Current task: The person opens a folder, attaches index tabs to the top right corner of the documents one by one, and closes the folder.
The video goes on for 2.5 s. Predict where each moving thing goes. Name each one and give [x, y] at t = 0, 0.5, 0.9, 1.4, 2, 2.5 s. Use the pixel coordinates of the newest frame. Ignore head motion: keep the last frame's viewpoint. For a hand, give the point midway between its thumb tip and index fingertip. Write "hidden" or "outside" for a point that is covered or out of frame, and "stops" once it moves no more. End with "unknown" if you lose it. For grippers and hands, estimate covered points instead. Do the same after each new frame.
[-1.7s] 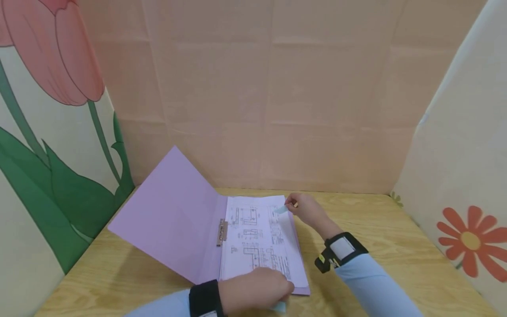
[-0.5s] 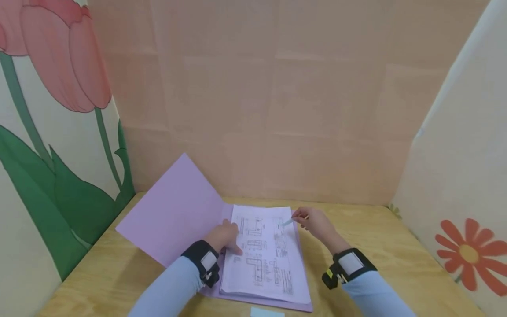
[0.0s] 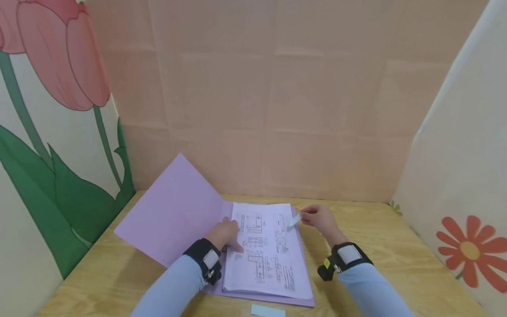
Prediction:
right hand: [314, 213] [315, 214] [311, 216] [301, 219] [303, 217] [301, 224]

